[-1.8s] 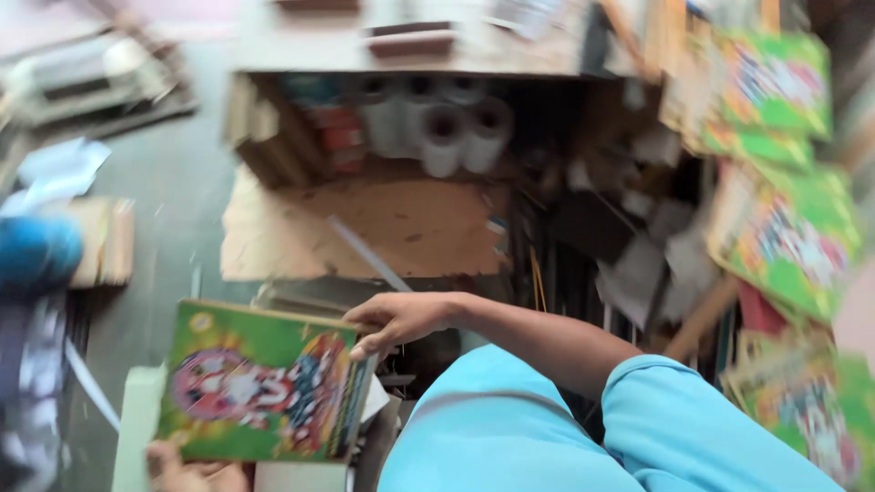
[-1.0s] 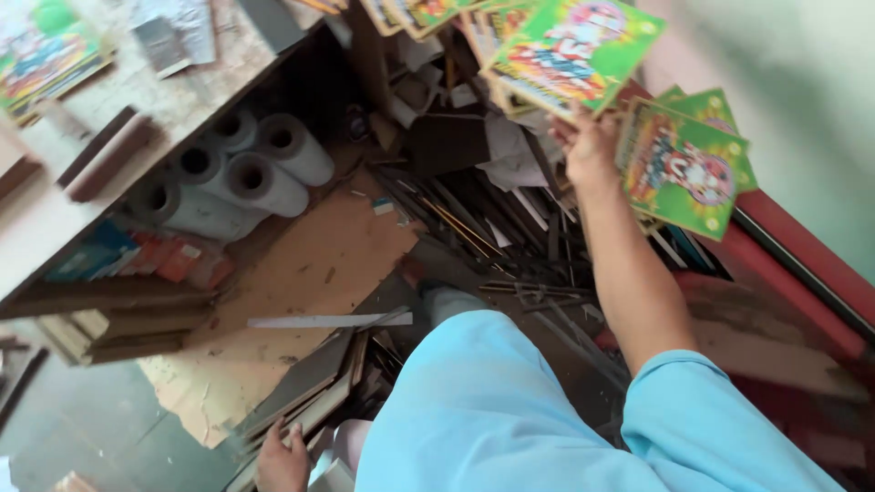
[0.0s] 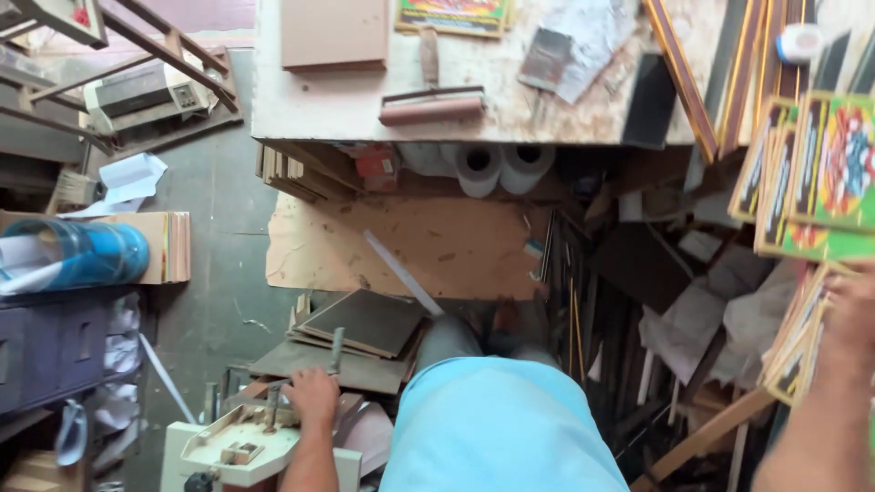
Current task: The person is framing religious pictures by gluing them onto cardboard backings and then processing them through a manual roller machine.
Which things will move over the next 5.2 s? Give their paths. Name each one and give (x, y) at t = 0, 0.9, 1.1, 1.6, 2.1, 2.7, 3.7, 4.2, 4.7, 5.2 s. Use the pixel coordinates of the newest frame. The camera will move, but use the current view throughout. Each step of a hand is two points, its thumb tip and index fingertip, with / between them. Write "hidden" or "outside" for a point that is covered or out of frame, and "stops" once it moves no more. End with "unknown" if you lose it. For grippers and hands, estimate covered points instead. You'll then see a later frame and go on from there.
flat metal glue scraper: (545, 60) (526, 63) (524, 62) (562, 30) (532, 53) (551, 38) (397, 67) (390, 87) (353, 94) (338, 27)
brown cardboard backing: (335, 30) (335, 30) (335, 30) (335, 30) (335, 30) (335, 30) (335, 30) (335, 30) (320, 41) (325, 41)
left hand: (332, 381)/(316, 371) (288, 302)/(281, 310) (258, 209)/(256, 207) (476, 117)/(493, 75) (498, 124)/(507, 78) (414, 96)/(409, 48) (312, 100)/(285, 64) (299, 92)/(282, 64) (230, 79)/(271, 66) (249, 81)/(284, 69)

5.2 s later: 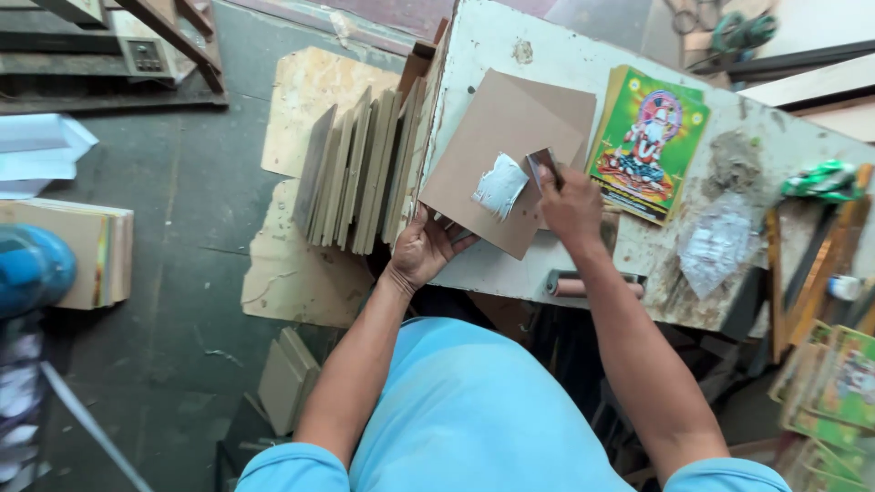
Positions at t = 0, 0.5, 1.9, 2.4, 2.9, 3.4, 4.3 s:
flat metal glue scraper: (541, 171) (468, 185) (459, 200) (461, 236) (500, 200) (542, 163) (551, 175)
left hand: (417, 202)/(452, 189) (412, 203)/(453, 196) (436, 204)/(474, 195) (437, 202)/(474, 193) (434, 206)/(470, 196) (439, 208)/(476, 199) (453, 216)/(465, 190)
right hand: (544, 167)/(548, 176) (485, 181)/(485, 173) (477, 210)/(473, 188) (506, 219)/(495, 213) (540, 203)/(540, 206) (550, 184)/(545, 184) (554, 199)/(549, 192)

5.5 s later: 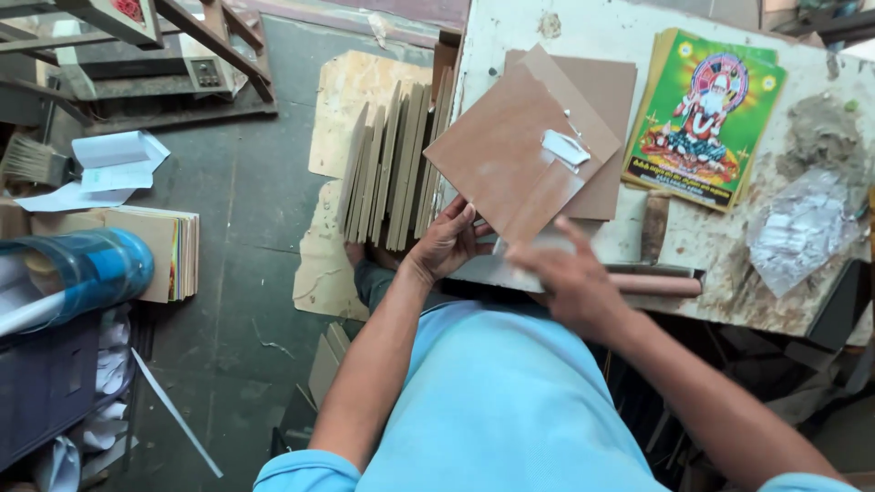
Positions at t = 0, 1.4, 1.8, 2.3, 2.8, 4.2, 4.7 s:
flat metal glue scraper: (517, 260) (541, 167) (453, 229) (478, 188) (467, 210) (533, 244) (582, 158)
brown cardboard backing: (521, 150) (527, 177) (533, 171) (534, 170) (535, 168) (524, 162) (524, 162)
left hand: (468, 207)/(484, 181) (433, 209)/(482, 194) (448, 208)/(490, 198) (451, 206)/(502, 203) (454, 210)/(502, 204) (449, 205)/(489, 194) (458, 213)/(490, 194)
right hand: (553, 270)/(521, 247) (545, 176)/(539, 170) (476, 228)/(454, 203) (491, 209)/(465, 183) (494, 217)/(471, 189) (540, 249)/(521, 237) (593, 187)/(588, 180)

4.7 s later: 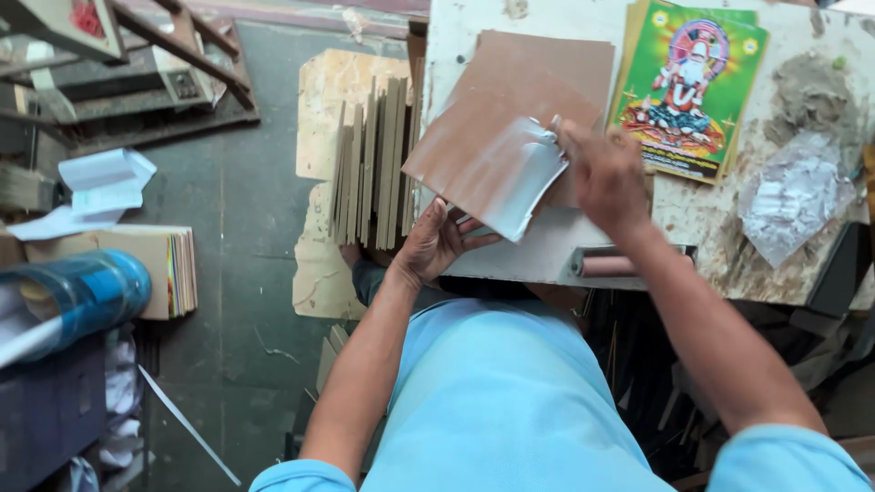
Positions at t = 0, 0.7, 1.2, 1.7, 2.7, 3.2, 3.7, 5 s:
flat metal glue scraper: (561, 137) (545, 176) (583, 229) (574, 86) (487, 132) (521, 127) (524, 132) (616, 175)
brown cardboard backing: (502, 145) (504, 137) (485, 134) (501, 165) (508, 148) (505, 146) (497, 142) (486, 138)
left hand: (437, 202)/(471, 181) (450, 193)/(470, 173) (429, 190)/(456, 177) (411, 199)/(470, 180) (412, 196)/(474, 183) (415, 196)/(476, 186) (419, 196)/(470, 186) (423, 200)/(465, 186)
right hand: (575, 166)/(568, 159) (561, 212)/(554, 184) (592, 242)/(580, 216) (575, 85)/(577, 82) (511, 146)/(510, 138) (544, 143)/(536, 125) (543, 149)/(537, 135) (604, 188)/(595, 164)

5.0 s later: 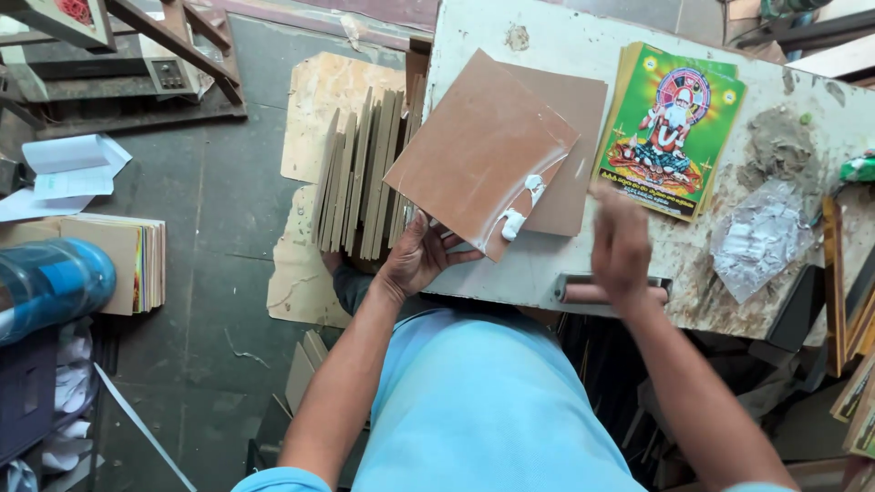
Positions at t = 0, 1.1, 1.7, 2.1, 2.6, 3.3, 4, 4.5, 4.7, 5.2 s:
flat metal glue scraper: (606, 200) (514, 237) (791, 227) (727, 248) stops
brown cardboard backing: (481, 154) (497, 149) (504, 142) (517, 144) stops
green religious picture print: (671, 128) (671, 128) (671, 128) (671, 128) (671, 128) (671, 128) (678, 122) (698, 117) (708, 117) (736, 49)
left hand: (417, 213)/(458, 200) (452, 222)/(460, 199) (472, 218)/(474, 217) (490, 220)/(490, 227) (484, 210)/(499, 225) (508, 211)/(534, 207) (387, 144)/(407, 133) (442, 167)/(423, 147) (448, 158)/(431, 139) (535, 123)/(513, 93)
right hand: (593, 211)/(586, 187) (547, 254)/(522, 242) (798, 249)/(807, 228) (737, 226)/(741, 220) (686, 191)/(706, 201) (673, 191)/(702, 199) (668, 182)/(712, 196) (705, 186)/(723, 194) (722, 189)/(731, 196) (728, 165)/(728, 175)

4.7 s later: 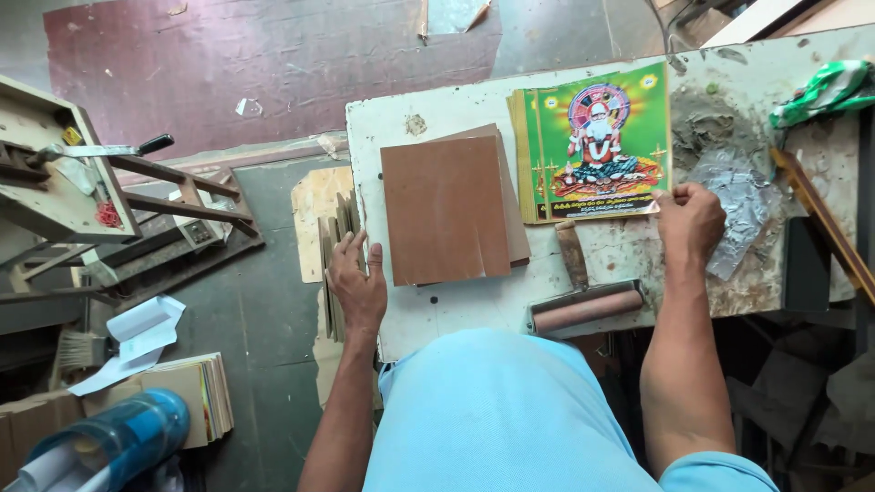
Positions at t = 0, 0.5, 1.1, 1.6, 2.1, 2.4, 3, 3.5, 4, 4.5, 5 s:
green religious picture print: (602, 141) (534, 108) (435, 182) (424, 188) (432, 197) (431, 197) (433, 195) (427, 194) (424, 197) (430, 203) (431, 204)
left hand: (375, 246)/(363, 233) (421, 203)/(403, 184) (389, 245)/(383, 240) (388, 255)/(382, 253) (393, 264)/(384, 264) (392, 263)/(385, 263) (389, 258)/(382, 261) (388, 257)/(379, 261) (386, 257)/(376, 256) (388, 261)/(380, 262) (389, 262)/(380, 263)
right hand: (657, 194)/(670, 198) (599, 188)/(605, 196) (499, 241)/(505, 241) (497, 236)/(505, 238) (498, 247)/(509, 251) (495, 248)/(507, 248) (493, 247)/(505, 247) (493, 245)/(504, 245) (490, 247)/(501, 238) (496, 254)/(506, 256) (497, 256)/(508, 262)

